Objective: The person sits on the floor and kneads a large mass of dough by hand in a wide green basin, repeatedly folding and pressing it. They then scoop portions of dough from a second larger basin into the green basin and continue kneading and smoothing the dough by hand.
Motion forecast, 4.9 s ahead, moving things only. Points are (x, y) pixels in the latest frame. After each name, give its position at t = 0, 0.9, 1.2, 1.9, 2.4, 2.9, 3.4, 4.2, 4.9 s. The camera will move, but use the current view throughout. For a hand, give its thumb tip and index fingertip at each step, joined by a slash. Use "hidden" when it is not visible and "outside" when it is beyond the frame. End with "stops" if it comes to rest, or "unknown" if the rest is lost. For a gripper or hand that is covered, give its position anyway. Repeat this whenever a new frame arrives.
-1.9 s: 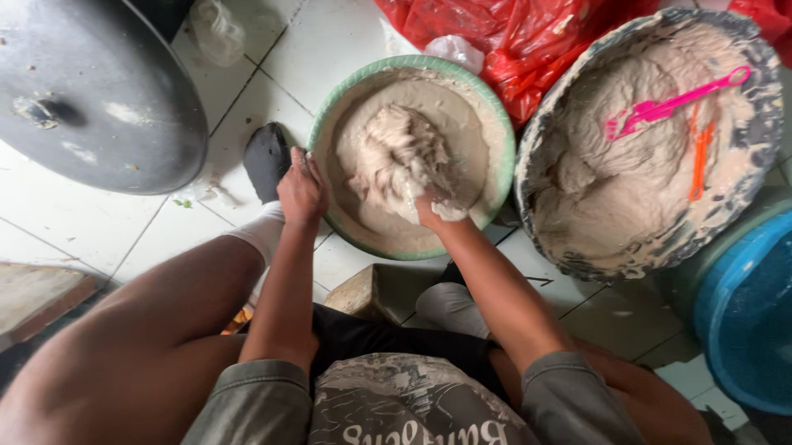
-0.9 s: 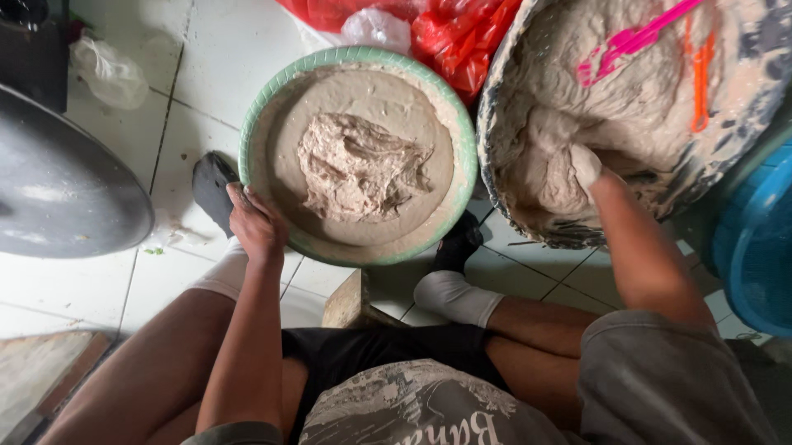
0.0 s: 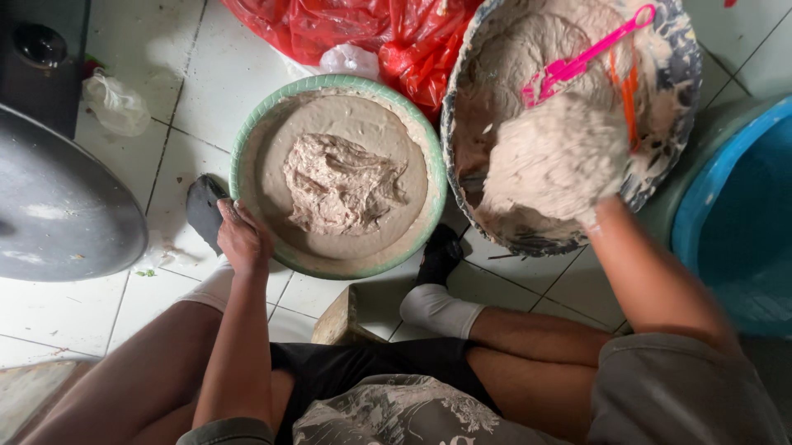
green plastic basin: (338, 177) (357, 165) (350, 167) (339, 176) (346, 170) (359, 165) (353, 167) (357, 163) (360, 163)
handful of beige dough: (557, 158) (342, 177) hidden hidden hidden hidden hidden hidden hidden
handful of beige dough: hidden hidden hidden (499, 206) (491, 208) (349, 185) hidden hidden hidden
handful of beige dough: hidden hidden hidden hidden hidden hidden (500, 145) (389, 171) hidden
left hand: (240, 202)/(239, 204) (255, 196)/(247, 191) (250, 197)/(236, 192) (239, 207)/(238, 209) (246, 200)/(238, 196) (262, 196)/(256, 191) (256, 196)/(247, 191) (259, 184)/(252, 179) (264, 185)/(261, 181)
right hand: (545, 129)/(535, 118) (384, 233)/(380, 216) (527, 176)/(511, 172) (474, 185)/(467, 184) (453, 180)/(447, 173) (372, 228)/(373, 214) (486, 121)/(482, 124) (407, 174)/(405, 157) (377, 163)/(379, 141)

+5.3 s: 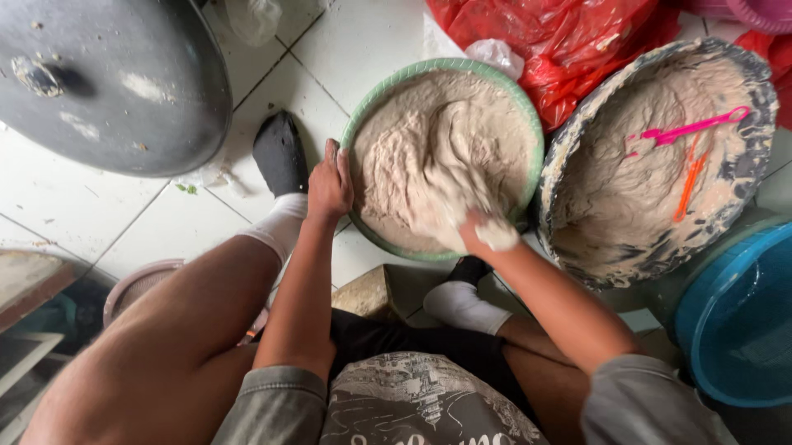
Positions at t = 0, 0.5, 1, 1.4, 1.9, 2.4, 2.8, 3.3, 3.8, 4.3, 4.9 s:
left hand: (343, 147)/(336, 138) (347, 145)/(342, 139) (349, 134)/(335, 123) (355, 135)/(346, 124) (345, 129)/(342, 127) (345, 141)/(345, 141) (340, 135)/(350, 141) (340, 140)/(345, 140) (327, 139)/(348, 132) (270, 234)/(255, 198) (307, 375)/(313, 301)
right hand: (442, 205)/(447, 187) (452, 176)/(460, 162) (427, 209)/(431, 186) (484, 113)/(496, 102) (440, 197)/(445, 179) (480, 145)/(489, 131) (434, 166)/(438, 150) (456, 117)/(460, 103) (395, 172)/(397, 154) (442, 177)/(448, 161) (423, 181)/(428, 177)

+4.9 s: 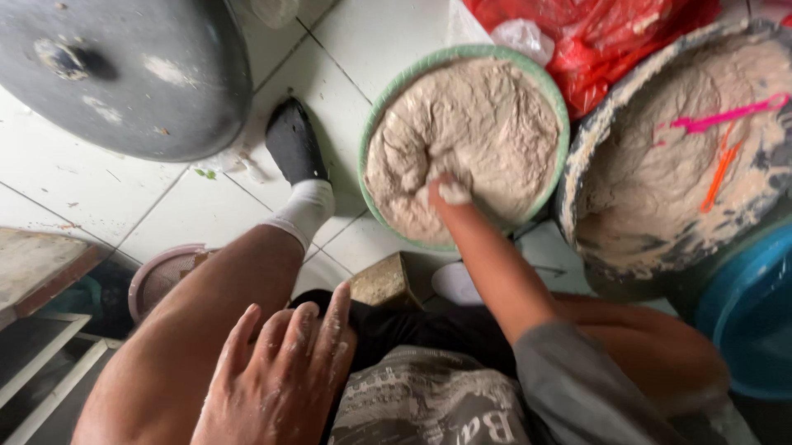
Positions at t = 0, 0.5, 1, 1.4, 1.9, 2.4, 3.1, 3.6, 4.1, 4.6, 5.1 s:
left hand: (330, 359)/(336, 287) (342, 362)/(350, 291) (349, 355)/(349, 285) (334, 354)/(337, 292) (342, 366)/(349, 298) (343, 361)/(351, 297) (345, 366)/(351, 303) (354, 368)/(365, 302) (358, 370)/(370, 306) (348, 373)/(364, 314) (348, 368)/(362, 315)
right hand: (439, 168)/(444, 164) (448, 183)/(451, 179) (448, 158)/(451, 154) (433, 156)/(435, 152) (458, 163)/(459, 158) (452, 156)/(451, 151) (459, 149)/(459, 142) (456, 162)/(453, 154) (462, 174)/(458, 167) (443, 175)/(438, 168) (449, 155)/(445, 147)

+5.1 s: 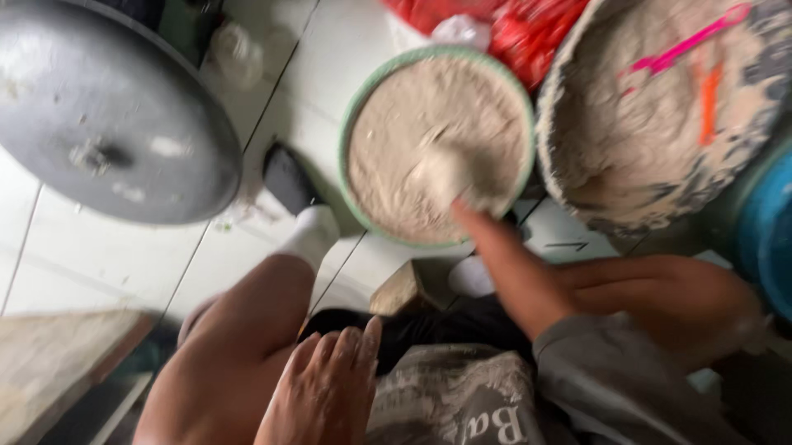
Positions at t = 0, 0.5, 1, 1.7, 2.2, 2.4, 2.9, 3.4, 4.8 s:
left hand: (367, 371)/(370, 319) (369, 359)/(376, 306) (368, 364)/(375, 310) (368, 363)/(378, 310) (368, 374)/(372, 338) (367, 378)/(369, 345) (370, 377)/(373, 344) (376, 386)/(375, 336) (344, 187)/(333, 175)
right hand: (436, 158)/(430, 152) (445, 153)/(438, 148) (461, 124)/(462, 128) (447, 139)/(456, 128) (499, 102)/(499, 98) (479, 78)/(477, 85) (436, 110)/(447, 102) (423, 160)/(427, 138) (426, 185)/(425, 160)

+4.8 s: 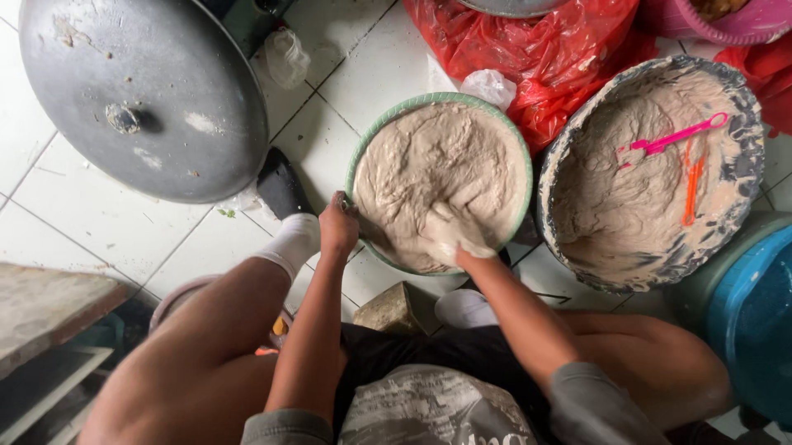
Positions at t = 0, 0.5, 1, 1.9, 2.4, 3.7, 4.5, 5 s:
left hand: (353, 203)/(345, 190) (350, 224)/(347, 201) (348, 216)/(341, 199) (350, 215)/(350, 196) (357, 209)/(353, 195) (353, 211)/(348, 196) stops
right hand: (432, 216)/(434, 193) (484, 178)/(482, 169) (439, 174)/(441, 164) (431, 178)/(430, 166) (449, 200)/(443, 192) (444, 170)/(448, 161) (447, 163)/(456, 146) (457, 173)/(460, 160)

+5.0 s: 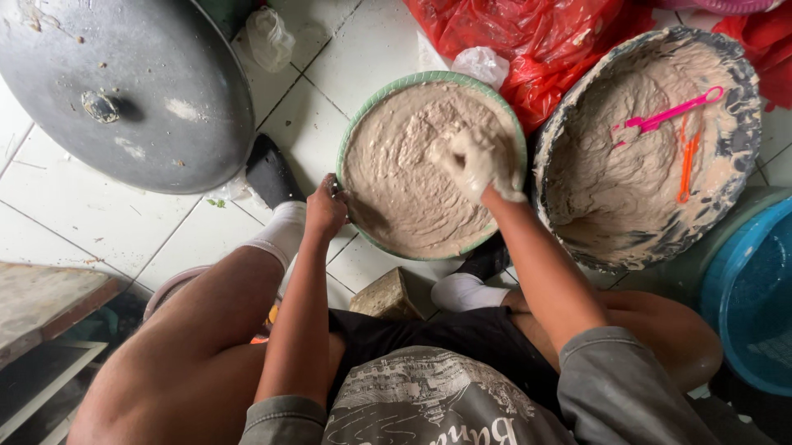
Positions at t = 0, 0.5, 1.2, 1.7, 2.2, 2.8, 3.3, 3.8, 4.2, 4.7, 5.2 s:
right hand: (450, 157)/(453, 144) (468, 146)/(472, 142) (453, 153)/(454, 153) (422, 208)/(425, 183) (435, 114)/(442, 110) (442, 210)/(445, 182) (432, 121)/(442, 108) (401, 198)/(397, 177) (460, 221)/(460, 188) (404, 207)/(403, 168) (403, 196)/(403, 163)

